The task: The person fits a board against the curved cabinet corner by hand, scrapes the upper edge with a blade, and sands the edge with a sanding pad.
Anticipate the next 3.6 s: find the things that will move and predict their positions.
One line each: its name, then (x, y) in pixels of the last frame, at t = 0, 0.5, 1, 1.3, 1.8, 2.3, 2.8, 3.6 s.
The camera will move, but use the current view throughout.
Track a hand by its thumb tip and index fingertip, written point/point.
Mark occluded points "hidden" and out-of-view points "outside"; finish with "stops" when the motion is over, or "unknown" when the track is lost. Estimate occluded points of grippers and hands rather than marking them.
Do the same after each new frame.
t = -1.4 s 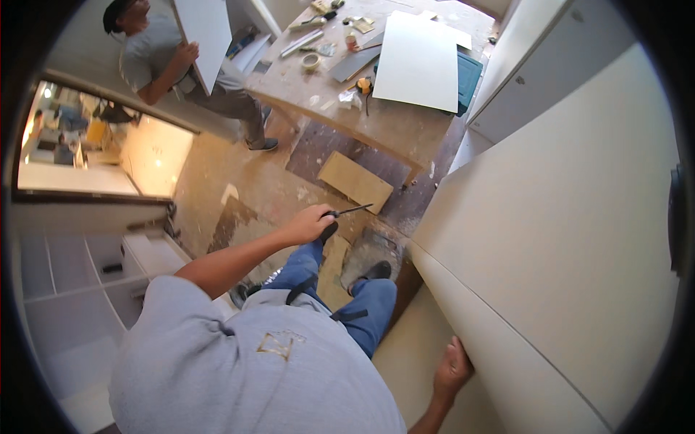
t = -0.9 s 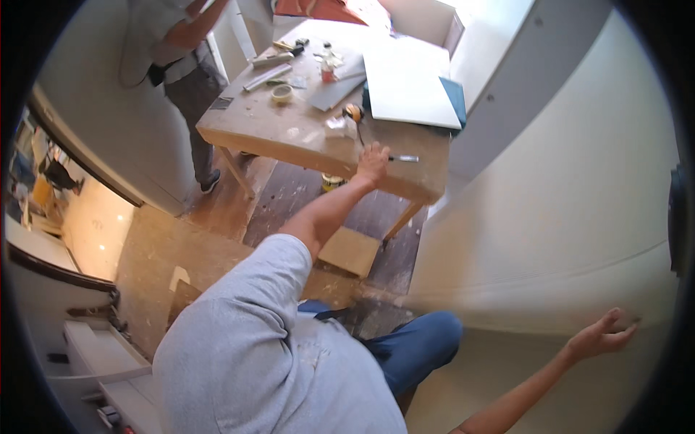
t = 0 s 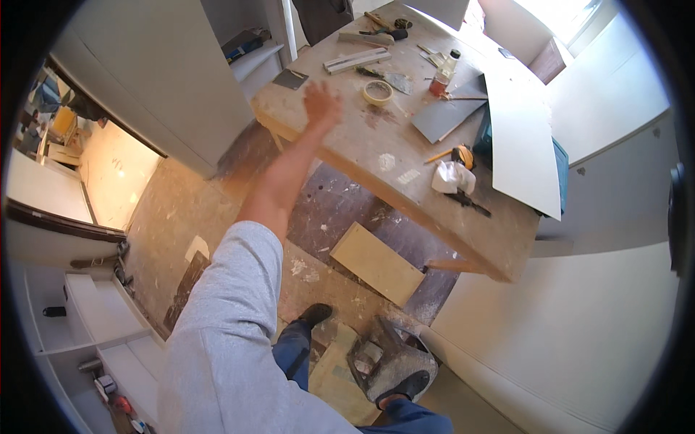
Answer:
dark sanding pad: (290, 79) (301, 83) (346, 227) outside outside outside outside hidden
left hand: (345, 95)/(328, 79) (300, 84)/(293, 84) (332, 205)/(334, 212) (489, 408)/(476, 408) (487, 433)/(487, 430) outside outside unknown

